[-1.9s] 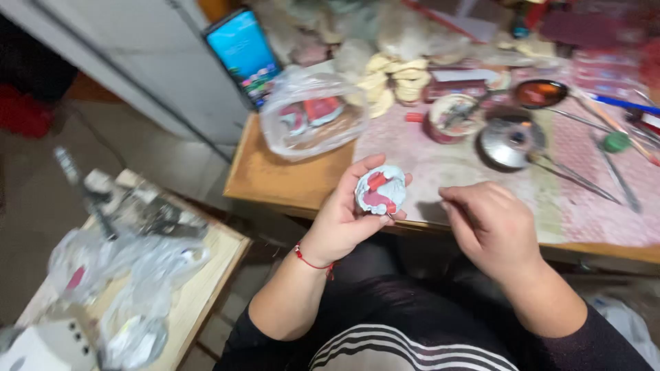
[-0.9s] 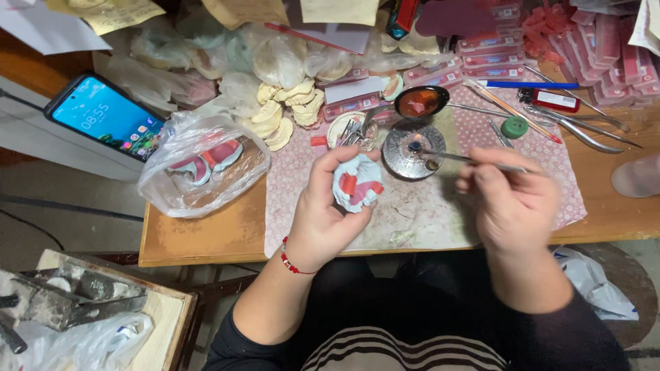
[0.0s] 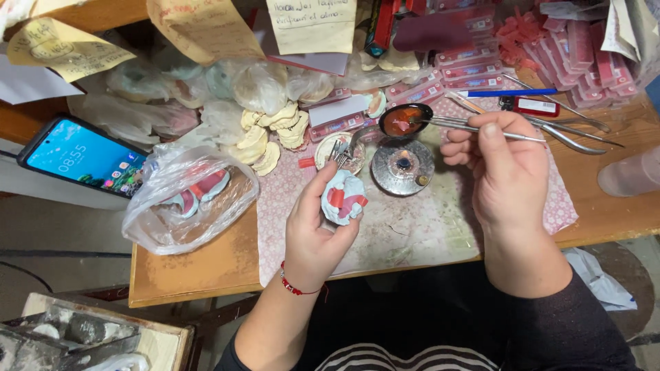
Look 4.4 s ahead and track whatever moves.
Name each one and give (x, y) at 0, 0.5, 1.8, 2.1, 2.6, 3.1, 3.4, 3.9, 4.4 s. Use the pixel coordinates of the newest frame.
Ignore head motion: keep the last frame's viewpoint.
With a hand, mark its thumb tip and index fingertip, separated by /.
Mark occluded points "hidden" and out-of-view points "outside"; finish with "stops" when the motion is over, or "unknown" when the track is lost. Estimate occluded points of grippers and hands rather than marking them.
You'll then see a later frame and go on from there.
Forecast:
metal wax spatula: (483, 130) (455, 181) (462, 168) (464, 166) (467, 168) (466, 166) (467, 167) (428, 220) (423, 220)
right hand: (487, 122)/(477, 123) (467, 178)/(457, 173) (470, 158)/(461, 160) (468, 157)/(458, 158) (467, 158)/(458, 158) (468, 157)/(458, 156) (469, 157)/(459, 158) (430, 222)/(411, 211) (426, 221)/(407, 211)

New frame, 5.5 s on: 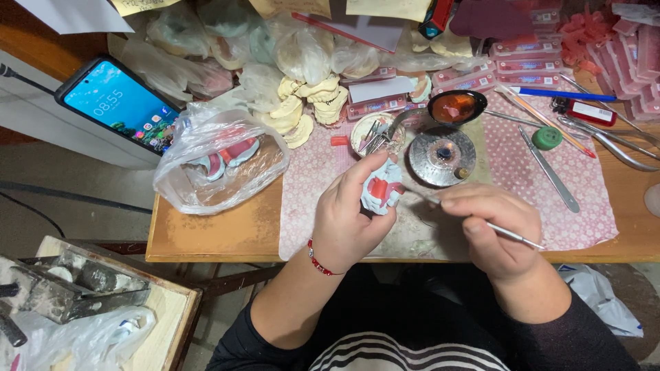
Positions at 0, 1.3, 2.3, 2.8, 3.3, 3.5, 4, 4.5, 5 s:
light blue dental cast with red wax: (381, 188) (392, 197) (390, 196) (391, 196) (388, 193) (388, 191) (388, 188) (387, 190) (395, 178)
metal wax spatula: (472, 218) (485, 212) (487, 214) (475, 220) (483, 230) (525, 185) (539, 175) (537, 165) (539, 165)
left hand: (383, 197)/(382, 154) (399, 211)/(400, 165) (399, 212)/(399, 161) (394, 218)/(398, 161) (392, 216)/(393, 158) (400, 217)/(392, 157) (402, 220)/(393, 151) (399, 228)/(372, 173) (398, 213)/(390, 147)
right hand: (469, 224)/(447, 209) (484, 215)/(468, 209) (491, 218)/(469, 208) (480, 225)/(449, 213) (488, 234)/(457, 221) (539, 186)/(522, 175) (545, 177)/(529, 160) (553, 159)/(527, 152) (556, 158)/(530, 153)

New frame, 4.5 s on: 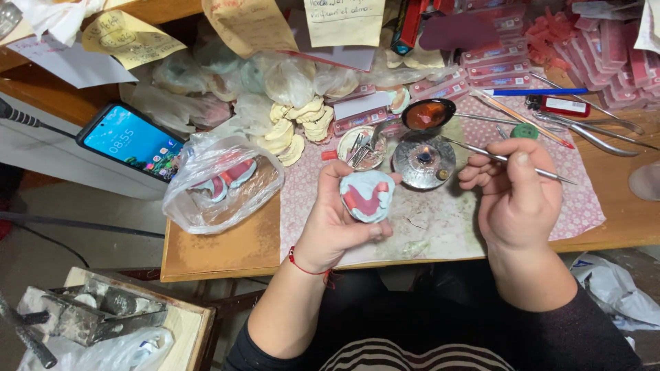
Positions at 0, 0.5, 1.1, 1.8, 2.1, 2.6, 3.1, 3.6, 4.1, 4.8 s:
light blue dental cast with red wax: (367, 196) (376, 185) (362, 190) (374, 183) (373, 184) (372, 183) (371, 183) (369, 183) (367, 183) (359, 183)
metal wax spatula: (505, 161) (506, 160) (499, 133) (457, 175) (447, 191) (491, 138) (450, 189) (441, 203) (446, 202) (480, 163)
left hand: (382, 231)/(352, 182) (382, 217)/(370, 157) (382, 215)/(358, 158) (370, 204)/(365, 164) (365, 198)/(368, 163) (364, 201)/(364, 162) (362, 204)/(363, 164) (361, 207)/(361, 164) (362, 203)/(357, 165) (373, 206)/(350, 161)
right hand: (517, 154)/(496, 150) (519, 153)/(499, 150) (499, 122)/(483, 124) (469, 171)/(454, 170) (444, 194)/(430, 189) (492, 128)/(476, 128) (449, 191)/(436, 185) (440, 205)/(425, 199) (445, 202)/(430, 196) (477, 150)/(464, 154)

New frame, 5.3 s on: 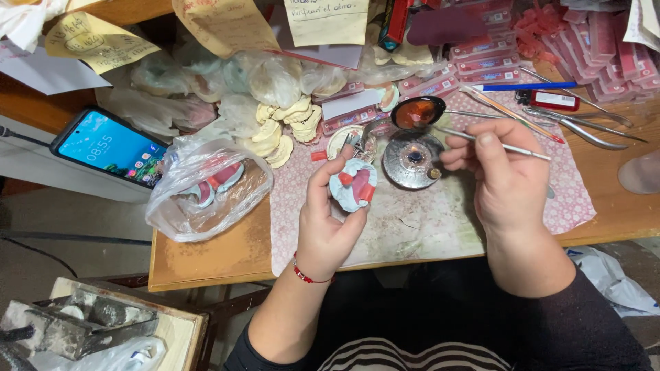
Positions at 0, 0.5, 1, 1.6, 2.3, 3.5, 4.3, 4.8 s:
light blue dental cast with red wax: (353, 185) (360, 187) (359, 188) (356, 188) (354, 188) (356, 187) (349, 187) (359, 207)
metal wax spatula: (488, 142) (462, 175) (431, 199) (437, 208) (433, 210) (438, 205) (492, 158) (451, 187)
left hand: (363, 207)/(344, 160) (357, 207)/(350, 163) (357, 206)/(350, 163) (351, 209)/(345, 166) (351, 211)/(343, 165) (358, 207)/(347, 166) (364, 211)/(333, 157) (353, 243)/(354, 174)
right hand: (482, 133)/(475, 132) (459, 170)/(446, 165) (419, 206)/(406, 195) (436, 211)/(420, 201) (431, 214)/(416, 203) (422, 211)/(410, 200) (488, 158)/(484, 142) (418, 221)/(431, 201)

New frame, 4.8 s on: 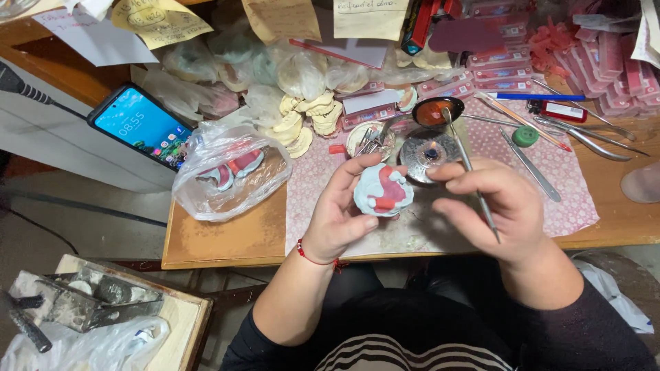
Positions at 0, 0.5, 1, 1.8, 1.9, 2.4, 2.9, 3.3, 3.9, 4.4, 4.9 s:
light blue dental cast with red wax: (383, 191) (384, 184) (382, 185) (380, 187) (381, 187) (397, 194) (386, 195) (382, 199) (378, 203) (384, 198) (392, 204)
metal wax spatula: (472, 175) (443, 189) (424, 182) (417, 177) (416, 177) (449, 175) (444, 181) (426, 198) (413, 207) (448, 198) (426, 191)
left hand: (376, 222)/(379, 160) (389, 216)/(374, 160) (393, 215)/(376, 160) (391, 214)/(377, 165) (391, 214)/(378, 164) (367, 196)/(376, 156) (376, 215)/(384, 168) (380, 218)/(379, 171) (382, 231)/(382, 174) (400, 230)/(370, 176) (381, 211)/(390, 186)
right hand: (438, 207)/(453, 187) (394, 206)/(420, 208) (385, 198)/(406, 197) (388, 201)/(399, 194) (387, 200)/(398, 194) (403, 229)/(445, 194) (406, 215)/(441, 196) (404, 212)/(421, 205) (403, 221)/(413, 224) (414, 215)/(439, 221) (395, 215)/(423, 203)

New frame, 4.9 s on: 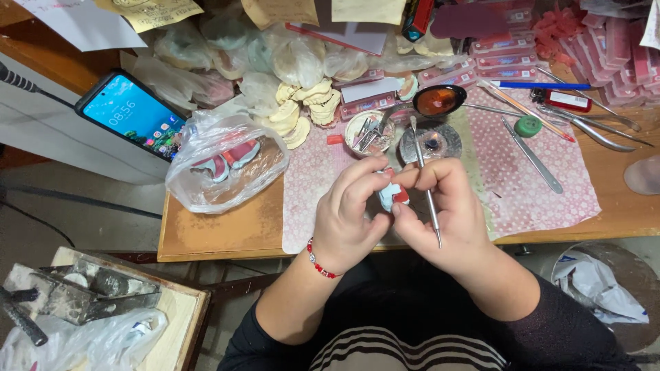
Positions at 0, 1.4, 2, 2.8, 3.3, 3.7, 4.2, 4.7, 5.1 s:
light blue dental cast with red wax: (391, 195) (393, 196) (383, 189) (413, 204) (416, 208) (419, 207) (419, 207) (420, 207) (422, 202)
metal wax spatula: (426, 181) (419, 179) (448, 178) (439, 179) (438, 183) (440, 186) (438, 187) (440, 188) (444, 183)
left hand: (380, 202)/(389, 177) (388, 199)/(388, 183) (415, 218)/(361, 181) (406, 217)/(403, 212) (404, 225)/(398, 218) (407, 229)/(399, 217) (407, 230)/(399, 218) (407, 231)/(398, 219) (407, 233)/(401, 212)
right hand: (394, 206)/(422, 194) (403, 203)/(416, 184) (414, 227)/(447, 188) (424, 234)/(443, 185) (424, 236)/(441, 186) (429, 234)/(443, 184) (432, 233)/(443, 187) (429, 233)/(443, 186) (432, 226)/(446, 179)

